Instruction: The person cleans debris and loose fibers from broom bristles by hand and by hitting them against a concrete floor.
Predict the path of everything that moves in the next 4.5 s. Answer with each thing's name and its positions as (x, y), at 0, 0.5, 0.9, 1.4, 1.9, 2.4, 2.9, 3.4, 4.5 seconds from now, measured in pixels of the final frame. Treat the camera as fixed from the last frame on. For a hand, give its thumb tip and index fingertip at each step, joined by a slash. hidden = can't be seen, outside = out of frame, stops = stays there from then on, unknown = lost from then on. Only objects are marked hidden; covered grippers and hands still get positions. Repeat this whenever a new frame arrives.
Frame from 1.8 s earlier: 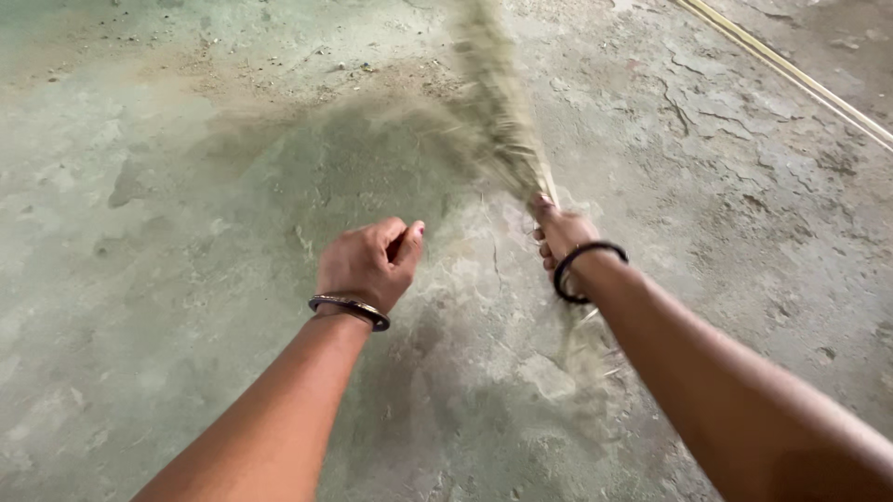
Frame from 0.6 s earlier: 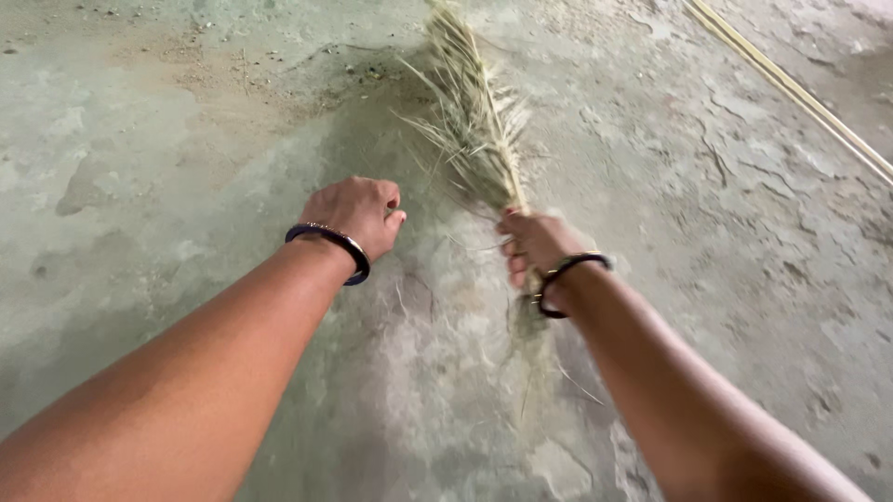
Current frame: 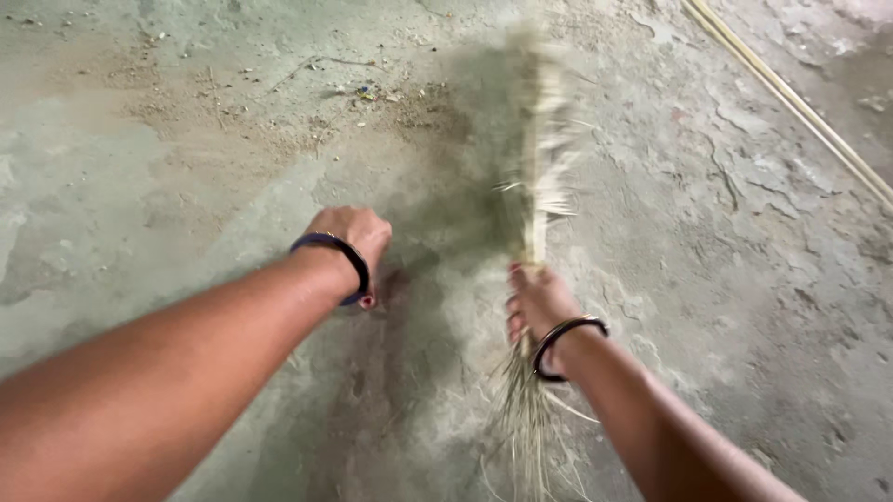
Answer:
dried grass hand broom: (536, 209) (615, 228) (527, 196) (508, 195) (694, 232) (563, 112) (577, 158) (677, 145) (682, 180)
left hand: (363, 301)/(356, 265) (418, 267)/(423, 267) (420, 253)/(423, 257) (418, 202)/(422, 204) (426, 208)/(429, 216) (435, 226)/(422, 207) (433, 182)/(413, 146) (491, 177)/(475, 142) (573, 200)/(560, 172)
right hand: (519, 267)/(515, 276) (591, 273)/(583, 291) (560, 280)/(556, 288) (526, 276)/(520, 282) (646, 268)/(654, 273) (620, 202)/(620, 183) (570, 227)/(583, 209) (641, 192)/(648, 195) (644, 216)/(646, 221)

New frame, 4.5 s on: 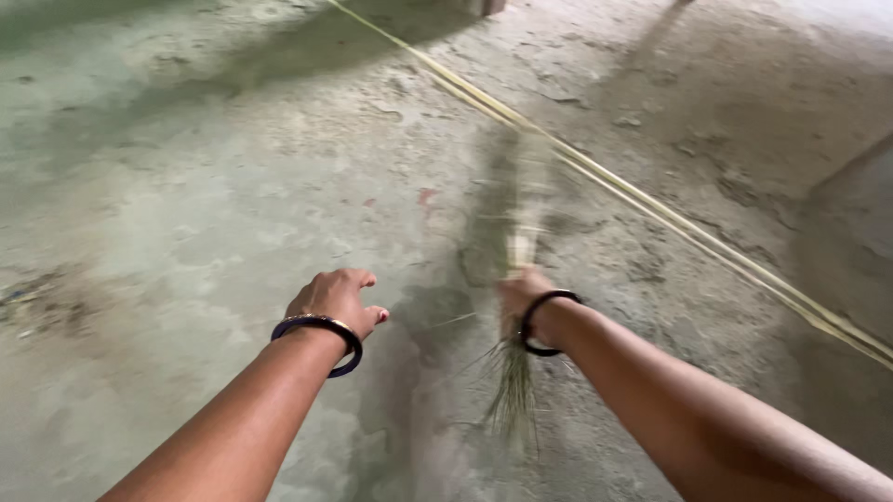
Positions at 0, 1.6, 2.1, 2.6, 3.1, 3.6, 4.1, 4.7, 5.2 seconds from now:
dried grass hand broom: (522, 237) (498, 196) (570, 216) (595, 188) (649, 183) (455, 174) (442, 163) (419, 184) (290, 191)
left hand: (383, 315)/(368, 283) (466, 283)/(460, 252) (442, 285)/(433, 247) (412, 294)/(399, 269) (407, 273)/(409, 274) (402, 271)/(409, 273) (424, 273)/(424, 269) (324, 284)/(313, 261) (198, 366)/(180, 334)
right hand: (496, 286)/(502, 290) (500, 262)/(503, 261) (570, 323)/(583, 293) (583, 234)/(588, 226) (648, 234)/(660, 226) (501, 231)/(510, 210) (485, 222)/(488, 207) (417, 249)/(431, 239) (340, 235)/(355, 224)

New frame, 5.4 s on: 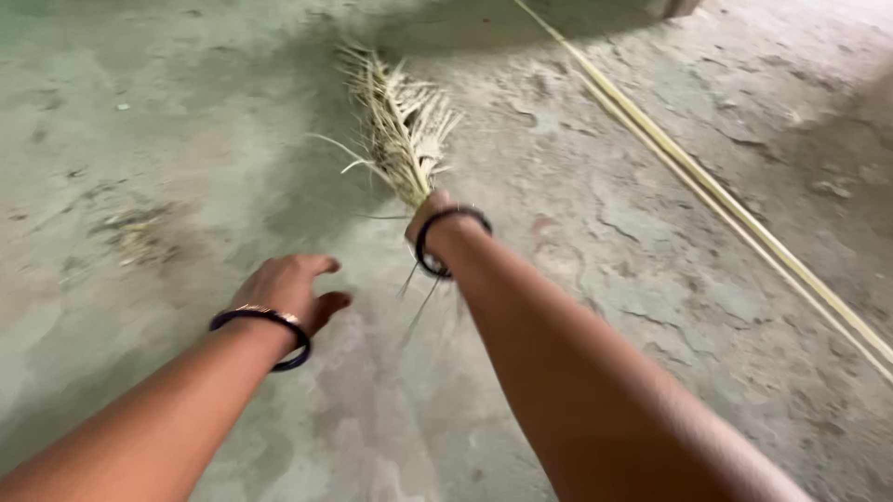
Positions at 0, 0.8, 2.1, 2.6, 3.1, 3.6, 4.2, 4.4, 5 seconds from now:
dried grass hand broom: (405, 156) (411, 148) (308, 234) (271, 446) (98, 318) (204, 196) (190, 221) outside (98, 254)
left hand: (345, 297)/(332, 261) (293, 302)/(286, 261) (175, 417)/(170, 381) (141, 431)/(159, 423) (8, 433)/(31, 434) outside/(16, 437) outside outside outside
right hand: (434, 219)/(446, 209) (450, 226)/(462, 211) (309, 320)/(315, 316) (366, 400)/(402, 384) (280, 327)/(292, 304) (296, 264)/(321, 259) (258, 294)/(283, 273) (89, 464)/(113, 426) (226, 318)/(218, 300)

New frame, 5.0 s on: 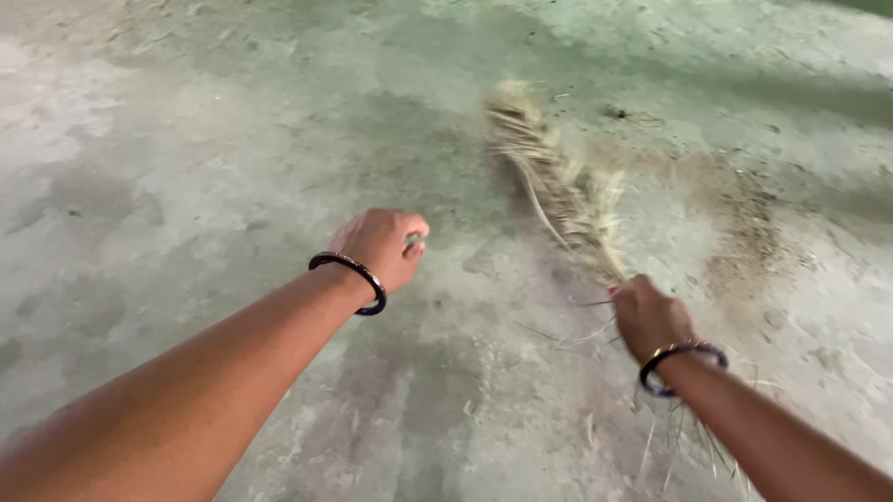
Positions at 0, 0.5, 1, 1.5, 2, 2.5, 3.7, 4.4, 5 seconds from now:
dried grass hand broom: (575, 223) (319, 347) (557, 221) (521, 241) (813, 340) (628, 270) (70, 459) outside (187, 239)
left hand: (417, 244)/(420, 238) (327, 266)/(334, 254) (349, 274)/(355, 262) (402, 376)/(386, 318) (410, 348)/(408, 321) (414, 360)/(414, 333) (152, 336)/(162, 324) outside outside
right hand: (628, 313)/(618, 296) (384, 373)/(399, 353) (606, 305)/(609, 315) (595, 342)/(602, 349) (727, 401)/(688, 415) (614, 306)/(580, 316) (319, 421)/(337, 394) (115, 401)/(123, 367) (217, 297)/(231, 260)

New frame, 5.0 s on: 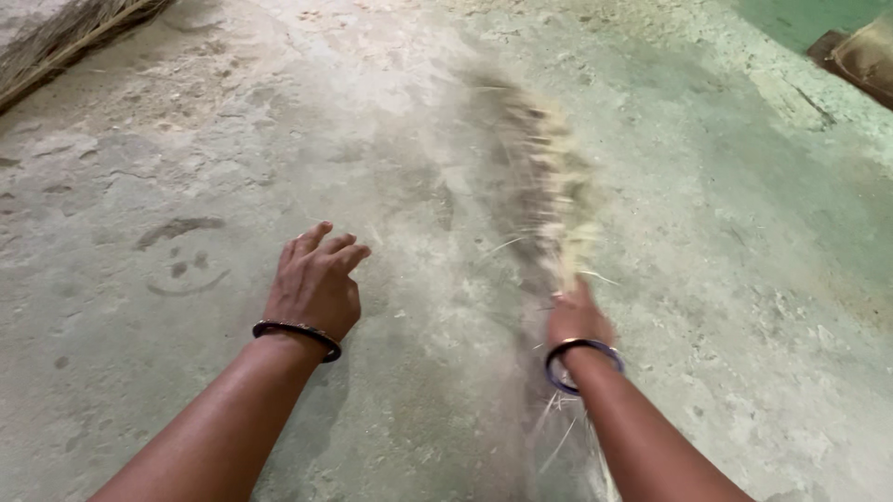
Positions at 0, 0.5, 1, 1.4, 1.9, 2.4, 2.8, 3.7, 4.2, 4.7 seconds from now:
dried grass hand broom: (558, 230) (491, 227) (478, 267) (639, 252) (608, 281) (543, 257) (384, 190) (410, 167) (288, 154) (564, 228)
left hand: (339, 275)/(365, 251) (381, 303)/(389, 273) (430, 318)/(445, 291) (451, 321)/(465, 295) (454, 327)/(459, 308) (458, 311)/(462, 295) (407, 245)/(410, 241) (297, 160)/(316, 144) (320, 203)/(332, 181) (353, 210)/(359, 201)
right hand: (552, 290)/(571, 266) (540, 309)/(545, 272) (585, 374)/(589, 341) (684, 319)/(683, 308) (667, 345)/(667, 341) (619, 344)/(618, 317) (469, 295)/(465, 268) (479, 223)/(482, 200) (374, 229)/(371, 212) (557, 290)/(566, 274)

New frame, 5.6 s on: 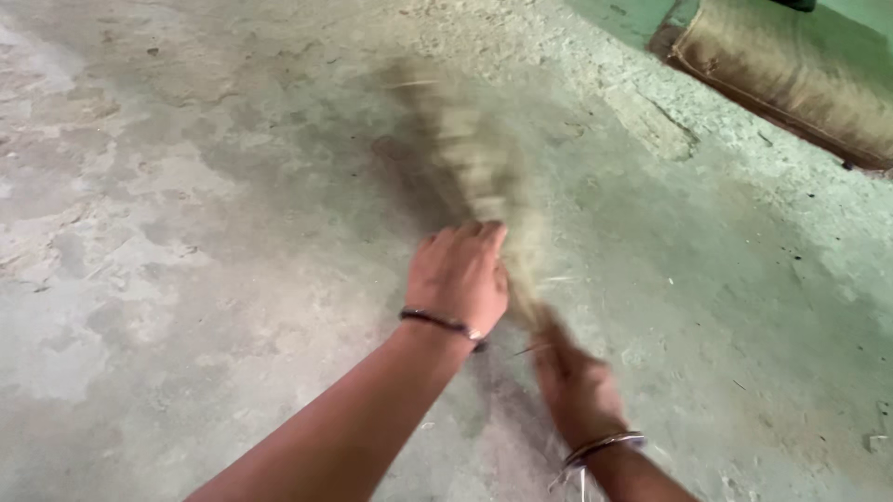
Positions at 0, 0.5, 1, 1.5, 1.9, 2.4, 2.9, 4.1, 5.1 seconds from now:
dried grass hand broom: (491, 202) (420, 201) (378, 255) (300, 249) (551, 256) (396, 222) (536, 243) (653, 376) (750, 410)
left hand: (484, 265)/(490, 236) (409, 277)/(407, 253) (320, 329)/(284, 286) (317, 349)/(277, 314) (341, 321)/(317, 291) (375, 329)/(358, 293) (406, 327)/(385, 293) (501, 418)/(469, 364) (539, 403)/(544, 345)
right hand: (535, 350)/(537, 322) (474, 271)/(479, 247) (479, 343)/(479, 302) (391, 332)/(386, 296) (544, 310)/(561, 295) (453, 294)/(457, 266) (568, 328)/(576, 294) outside (778, 498)/outside

